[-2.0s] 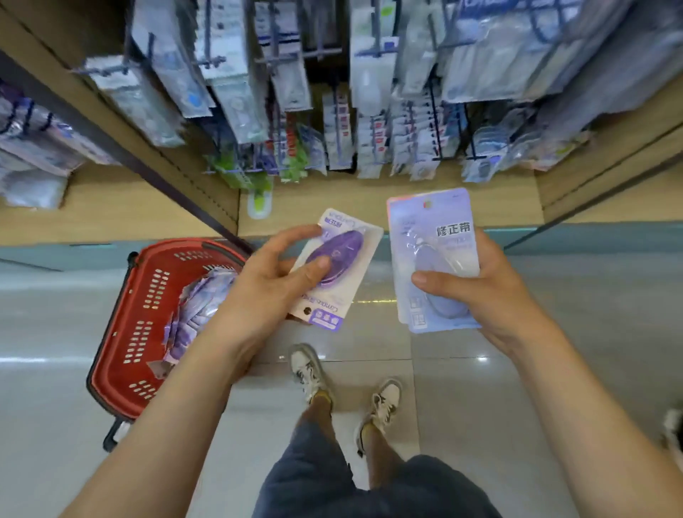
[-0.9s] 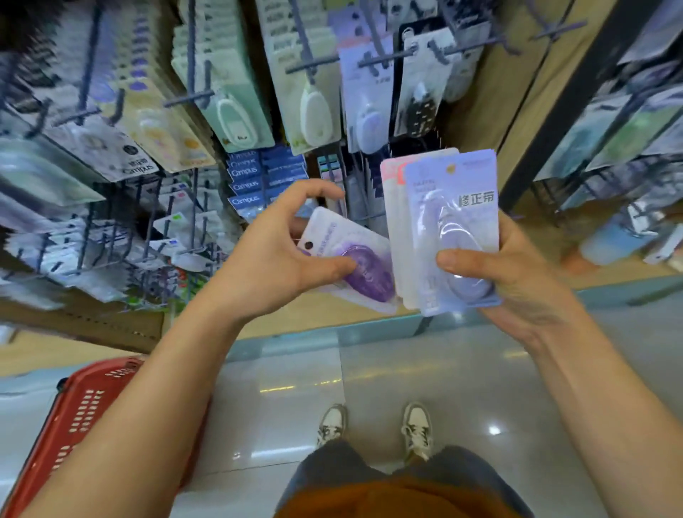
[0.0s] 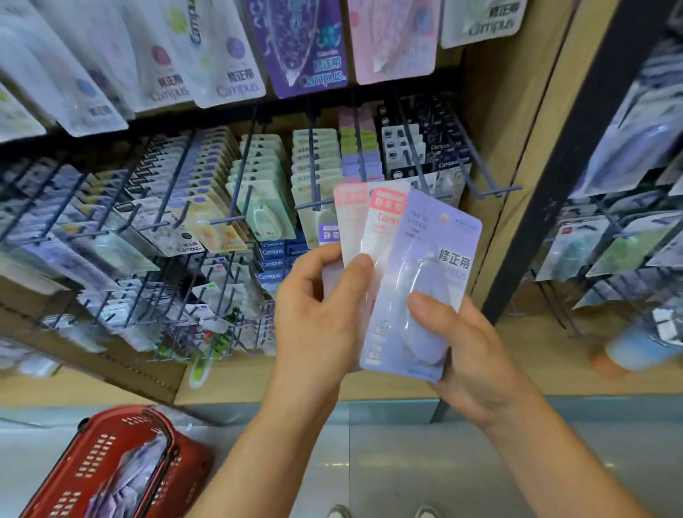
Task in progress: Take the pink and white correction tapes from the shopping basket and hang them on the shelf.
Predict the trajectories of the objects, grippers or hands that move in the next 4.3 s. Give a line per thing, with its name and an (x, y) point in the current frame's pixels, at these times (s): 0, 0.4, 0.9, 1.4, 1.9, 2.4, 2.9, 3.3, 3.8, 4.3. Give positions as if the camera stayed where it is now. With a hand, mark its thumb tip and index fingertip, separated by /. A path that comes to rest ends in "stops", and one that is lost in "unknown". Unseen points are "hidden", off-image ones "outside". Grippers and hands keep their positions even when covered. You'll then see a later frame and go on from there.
pink correction tape on white card: (355, 230) (377, 92) hidden hidden hidden hidden hidden hidden outside hidden
pale lavender correction tape pack: (420, 286) (510, 203) hidden hidden hidden hidden hidden hidden hidden hidden
pink correction tape on white card: (382, 230) (438, 144) hidden hidden hidden hidden hidden hidden outside outside
left hand: (377, 261)/(369, 253) (343, 160)/(344, 170) unknown
right hand: (414, 305)/(384, 259) (456, 258)/(444, 164) unknown

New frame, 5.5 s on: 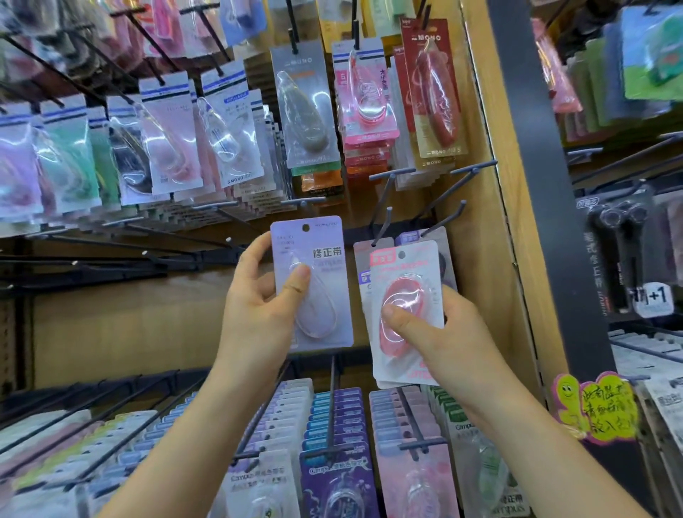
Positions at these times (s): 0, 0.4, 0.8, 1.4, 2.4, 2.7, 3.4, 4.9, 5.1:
purple correction tape on white card: (366, 299) (357, 308) (360, 311) (361, 306) (439, 310) (439, 309) (441, 344) (443, 327) (432, 322)
pale lavender correction tape pack: (313, 284) (312, 297) (327, 285) (332, 281) (331, 265) stops
pink correction tape on white card: (406, 312) (398, 309) (397, 315) (394, 309) (371, 292) (384, 269) (400, 277) (377, 276) (374, 262)
left hand: (304, 265)/(285, 230) (306, 278)/(290, 232) (329, 290)/(318, 255) (328, 277)/(331, 276) (372, 266)/(372, 254) (396, 241)/(383, 226) (409, 242)/(397, 230) (382, 285)/(368, 284) (378, 256)/(385, 280)
right hand: (387, 303)/(389, 280) (379, 300)/(381, 277) (376, 301)/(394, 275) (379, 298)/(390, 280) (422, 296)/(417, 263) (430, 289)/(434, 256) (422, 296)/(408, 281) (437, 305)/(456, 263) (427, 298)/(432, 281)

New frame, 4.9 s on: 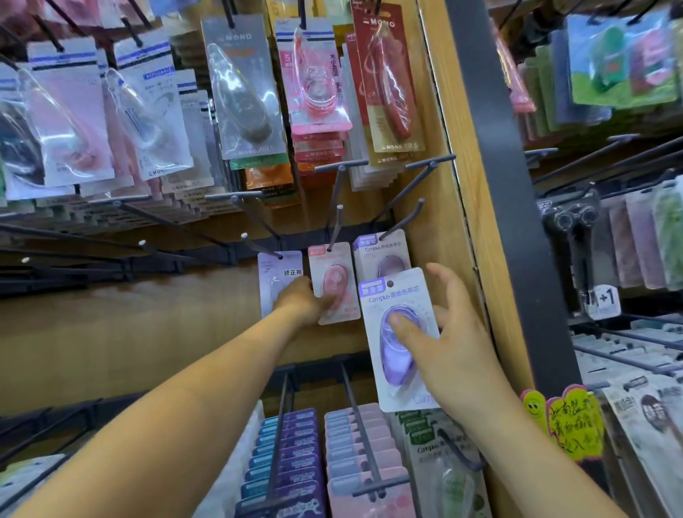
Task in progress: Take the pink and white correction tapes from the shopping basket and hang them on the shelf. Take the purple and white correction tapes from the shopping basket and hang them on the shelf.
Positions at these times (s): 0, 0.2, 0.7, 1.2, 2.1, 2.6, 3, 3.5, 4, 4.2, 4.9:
purple correction tape on white card: (401, 340) (390, 335) (404, 287) (426, 265) (405, 274) (384, 276) (388, 279) (388, 279) hidden hidden hidden
pink correction tape on white card: (334, 283) (330, 268) (330, 268) (330, 268) (330, 268) (330, 268) (330, 268) (330, 268) hidden hidden hidden
left hand: (339, 293)/(325, 291) (331, 262)/(340, 287) (386, 222)/(391, 225) (417, 192)/(419, 203) (379, 266)/(385, 283) (363, 275)/(365, 285) (360, 289)/(360, 302) outside unknown
right hand: (395, 315)/(414, 269) (384, 308)/(390, 289) (421, 320)/(407, 299) (439, 303)/(425, 277) (419, 325)/(426, 267) (389, 372)/(382, 368) (378, 385)/(359, 375) outside unknown

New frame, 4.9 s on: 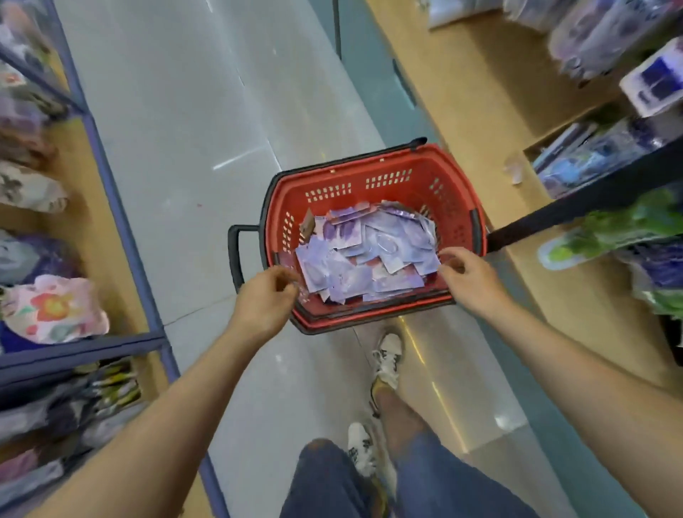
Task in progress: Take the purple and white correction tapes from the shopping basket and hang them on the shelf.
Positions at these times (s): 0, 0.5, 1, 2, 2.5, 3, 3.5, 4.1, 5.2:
purple correction tape on white card: (347, 232) (347, 232) (348, 224) (356, 240) (336, 238) (351, 237) (378, 233) (394, 234) (568, 218)
purple correction tape on white card: hidden (344, 208) (344, 208) (344, 208) (344, 208) (344, 208) (349, 214) (356, 223) (503, 185)
pale lavender correction tape pack: hidden hidden hidden (384, 233) (358, 243) (371, 239) (390, 245) (403, 252) (484, 297)
left hand: (291, 284)/(300, 279) (344, 248)/(337, 235) (340, 239)/(352, 218) (364, 246)/(353, 240) (347, 238)/(340, 235) (357, 239)/(350, 229) (357, 209)/(358, 196) (359, 227)/(347, 242) (473, 234)/(482, 210)
right hand: (439, 268)/(436, 257) (398, 247)/(418, 224) (414, 236)/(409, 216) (377, 244)/(389, 232) (355, 248)/(360, 248) (366, 232)/(372, 220) (375, 242)/(384, 224) (388, 245)/(394, 229) (523, 240)/(509, 218)

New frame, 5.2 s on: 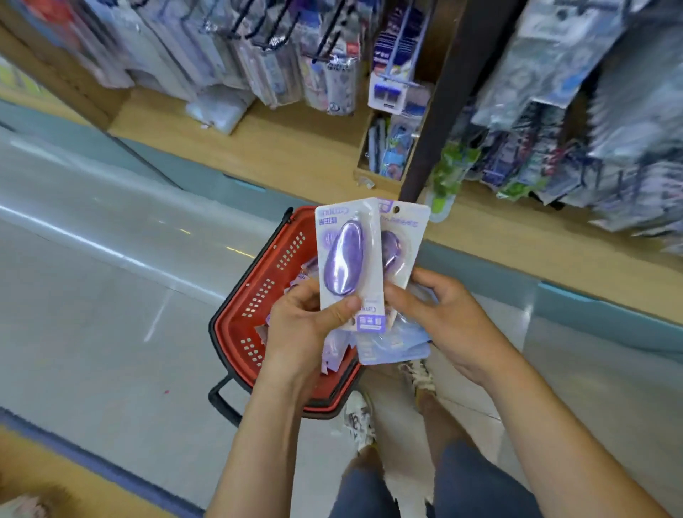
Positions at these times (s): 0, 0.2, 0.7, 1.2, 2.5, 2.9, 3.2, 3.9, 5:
purple correction tape on white card: (397, 254) (467, 279) outside hidden hidden hidden hidden hidden hidden
purple correction tape on white card: (350, 264) (409, 278) outside hidden hidden hidden hidden hidden hidden
pale lavender correction tape pack: (397, 336) (477, 369) outside hidden hidden hidden hidden hidden hidden
left hand: (359, 305)/(354, 280) (421, 328)/(410, 292) outside unknown
right hand: (386, 290)/(371, 274) (465, 329)/(460, 285) outside unknown

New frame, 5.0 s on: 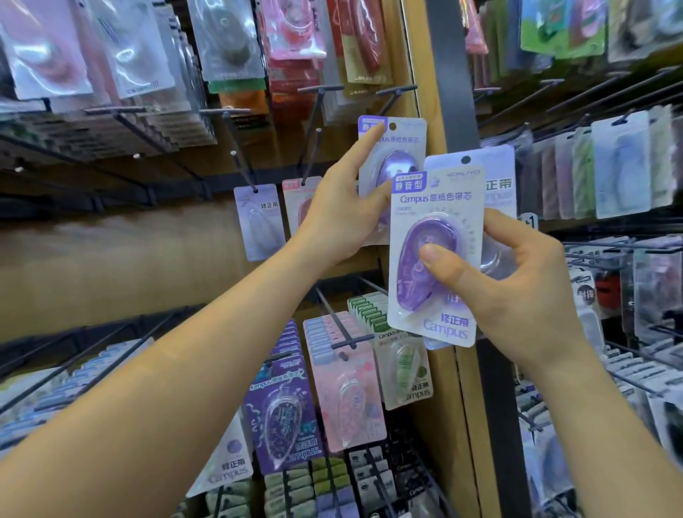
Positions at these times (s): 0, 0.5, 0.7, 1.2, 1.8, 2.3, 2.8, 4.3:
purple correction tape on white card: (391, 171) (362, 198) (350, 198) hidden hidden hidden hidden hidden
purple correction tape on white card: (435, 256) (426, 258) (410, 257) (382, 250) (373, 190) (376, 196) (362, 199) (330, 181)
pale lavender correction tape pack: (489, 208) (475, 205) (460, 189) (436, 212) (489, 204) (493, 197) (435, 216) (370, 243)
pale lavender correction tape pack: hidden hidden hidden (394, 325) (434, 245) (440, 250) (402, 271) (177, 233)
left hand: (402, 181)/(373, 130) (380, 208)/(363, 162) (371, 210)/(360, 184) (355, 172)/(380, 198) (359, 178)/(359, 177) (375, 173)/(365, 143) (371, 206)/(357, 171) (166, 171)/(162, 166)
right hand: (429, 246)/(428, 219) (414, 254)/(414, 220) (406, 264)/(401, 223) (381, 258)/(380, 222) (442, 226)/(452, 200) (443, 229)/(457, 197) (402, 258)/(484, 147) (363, 229)/(364, 212)

